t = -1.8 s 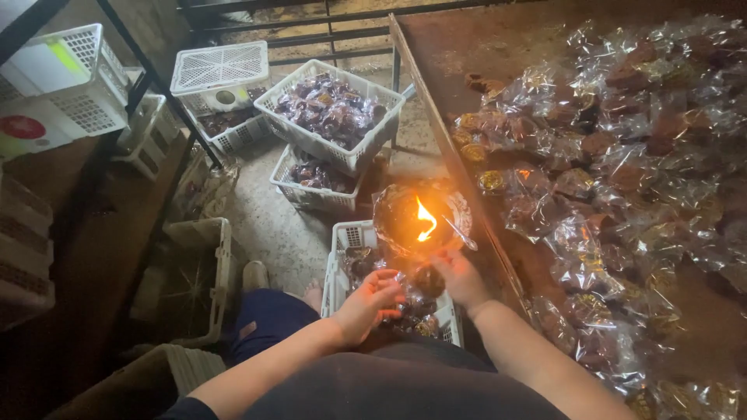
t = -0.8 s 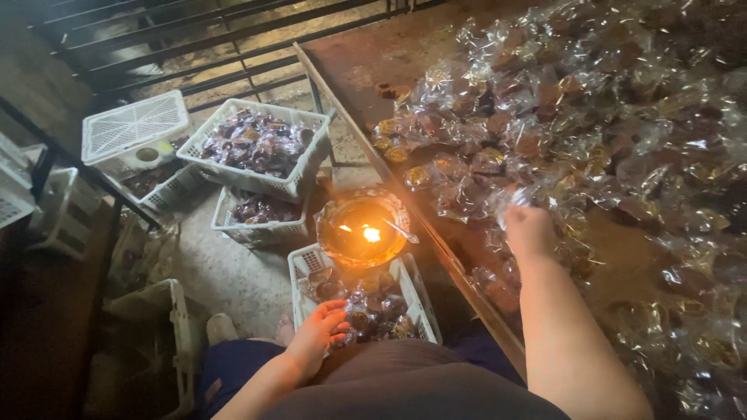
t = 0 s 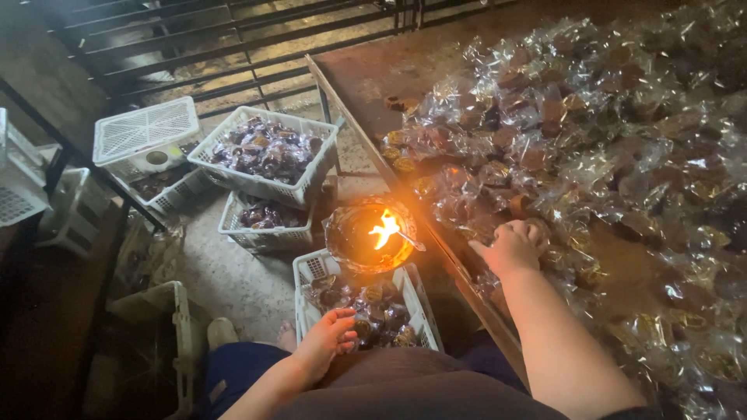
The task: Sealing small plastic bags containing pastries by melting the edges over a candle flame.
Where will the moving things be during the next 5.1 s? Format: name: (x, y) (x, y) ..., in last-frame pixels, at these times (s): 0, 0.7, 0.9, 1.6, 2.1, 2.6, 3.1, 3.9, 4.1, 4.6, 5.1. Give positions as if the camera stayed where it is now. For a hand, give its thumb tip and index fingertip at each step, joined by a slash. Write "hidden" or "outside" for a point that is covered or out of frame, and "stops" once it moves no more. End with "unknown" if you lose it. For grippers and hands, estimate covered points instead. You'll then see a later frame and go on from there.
pastry in clear plastic bag: hidden (473, 236) (476, 234) (377, 305) (382, 309) (384, 289) (379, 298) hidden hidden hidden hidden
pastry in clear plastic bag: hidden hidden hidden hidden hidden hidden hidden (490, 264) (489, 259) (436, 249) (383, 325)
left hand: (350, 316)/(356, 316) (356, 316)/(361, 312) (353, 316)/(359, 312) (370, 306)/(374, 284) (374, 294)/(379, 300) (343, 292)/(349, 287) (369, 314)/(360, 296) (356, 314)/(352, 303) (358, 314)/(357, 305) (368, 306)/(373, 303) (372, 310)/(379, 318)
right hand: (471, 242)/(496, 241) (471, 244)/(476, 229) (491, 223)/(489, 223) (376, 296)/(378, 297) (381, 286)/(390, 283) (396, 271)/(396, 270) (382, 272)/(379, 285) (485, 264)/(485, 258) (485, 264)/(484, 251) (441, 243)/(426, 241) (380, 299)/(380, 311)

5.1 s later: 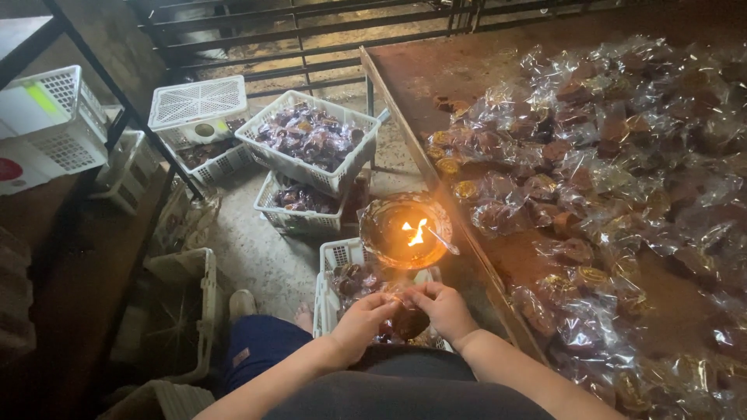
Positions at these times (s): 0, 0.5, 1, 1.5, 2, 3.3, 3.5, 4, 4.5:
pastry in clear plastic bag: (407, 317) (404, 296) (410, 280) (401, 308) hidden hidden hidden hidden hidden
pastry in clear plastic bag: hidden hidden hidden (569, 252) (577, 252) (388, 314) (387, 313) (387, 318) (426, 272)
left hand: (399, 300)/(404, 310) (375, 286)/(376, 271) (384, 300)/(385, 290) (384, 325)/(399, 299) (387, 308)/(387, 299) (393, 303)/(392, 304) (386, 297)/(393, 289) (378, 291)/(375, 294) (366, 286)/(368, 286)
right hand: (408, 291)/(405, 303) (415, 275)/(408, 284) (421, 263)/(416, 269) (414, 301)/(411, 295) (568, 279)/(565, 236) (406, 291)/(403, 286) (389, 304)/(389, 301) (392, 305)/(386, 306) (432, 254)/(427, 262)

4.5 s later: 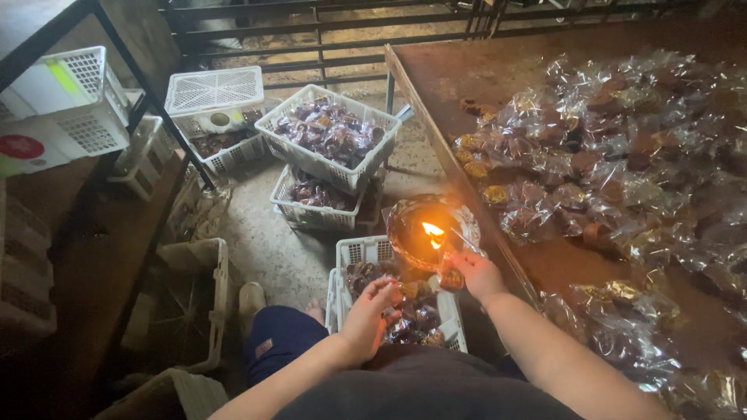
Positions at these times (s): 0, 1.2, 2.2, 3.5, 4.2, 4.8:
pastry in clear plastic bag: (589, 300) (569, 300) (417, 298) (436, 308) (451, 283) (435, 308)
left hand: (391, 284)/(392, 284) (413, 312)/(406, 300) (423, 308)/(425, 291) (419, 295)/(414, 283) (420, 295)/(416, 282) (424, 308)/(417, 299)
right hand: (455, 255)/(449, 263) (563, 296)/(564, 283) (429, 296)/(421, 293) (424, 297)/(421, 294) (451, 265)/(448, 270) (428, 291)/(434, 305)

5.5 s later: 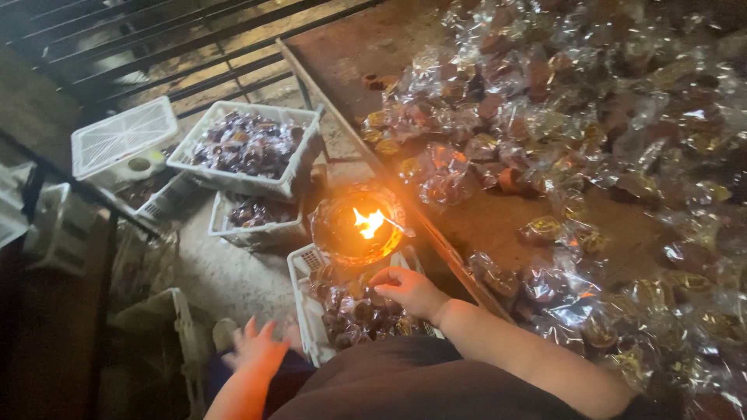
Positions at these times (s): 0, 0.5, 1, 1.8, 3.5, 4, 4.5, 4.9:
pastry in clear plastic bag: hidden hidden hidden hidden hidden (590, 253) (572, 201) (334, 277)
bunch of bagged pastries: (619, 321) (619, 321) (642, 331) (531, 234) (538, 263) (498, 240) stops
left hand: (289, 336)/(276, 324) (302, 331)/(274, 326) (288, 324)/(263, 324) (258, 349)/(237, 359) unknown
right hand: (377, 287)/(370, 286) (664, 299)/(672, 257) (679, 354)/(723, 324) (556, 239)/(579, 216) (621, 244)/(624, 266) (565, 261)/(591, 239) (547, 200)/(552, 201) (338, 284)/(332, 266)

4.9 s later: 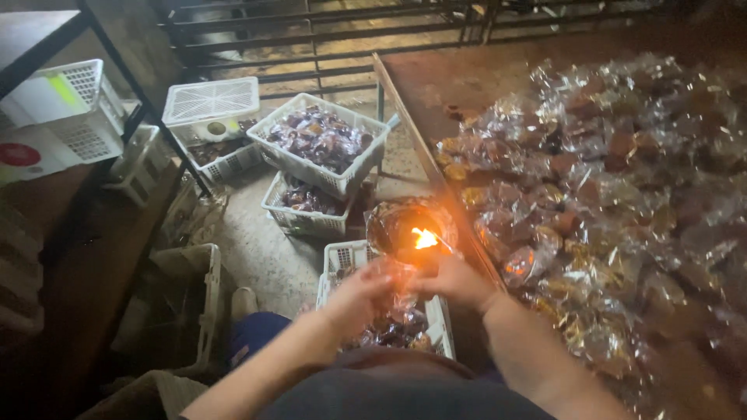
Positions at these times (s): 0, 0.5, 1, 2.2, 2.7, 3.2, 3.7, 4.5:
pastry in clear plastic bag: (399, 278) (409, 288) (401, 309) (406, 299) hidden hidden hidden hidden
pastry in clear plastic bag: (521, 264) (521, 264) (521, 264) (521, 264) (496, 248) (393, 293) (407, 312) (415, 297)
left hand: (386, 272)/(392, 260) (388, 271)/(418, 279) (385, 281)/(383, 280) (395, 317)/(387, 290) (393, 302)/(388, 289) (387, 286)/(386, 274) (403, 289)/(402, 289) (403, 305)/(399, 292)
right hand: (408, 283)/(401, 267) (414, 277)/(413, 282) (398, 301)/(389, 296) (425, 279)/(428, 268) (484, 252)/(475, 225) (410, 284)/(420, 257) (406, 288)/(406, 283) (414, 277)/(413, 287)

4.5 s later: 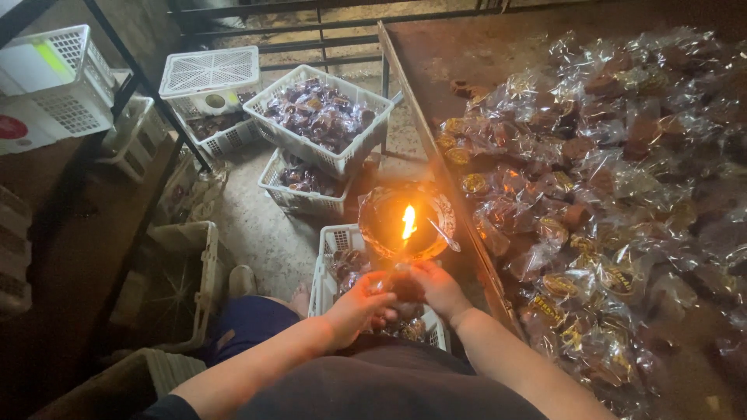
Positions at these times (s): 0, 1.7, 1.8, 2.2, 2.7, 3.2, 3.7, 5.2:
pastry in clear plastic bag: hidden (392, 298) (393, 299) (425, 269) (393, 294) hidden hidden hidden
pastry in clear plastic bag: hidden hidden hidden hidden hidden hidden (502, 240) (392, 307)
left hand: (392, 295)/(391, 281) (368, 288)/(366, 286) (372, 273)/(374, 274) (370, 272)/(371, 265) (395, 302)/(391, 287) (374, 297)/(371, 284) (376, 296)/(379, 289) (380, 278)/(376, 278)
right hand: (406, 266)/(405, 276) (378, 298)/(374, 294) (385, 290)/(379, 292) (420, 256)/(428, 257) (399, 279)/(402, 291) (476, 246)/(484, 243) (473, 248)/(491, 258) (396, 291)/(390, 292)

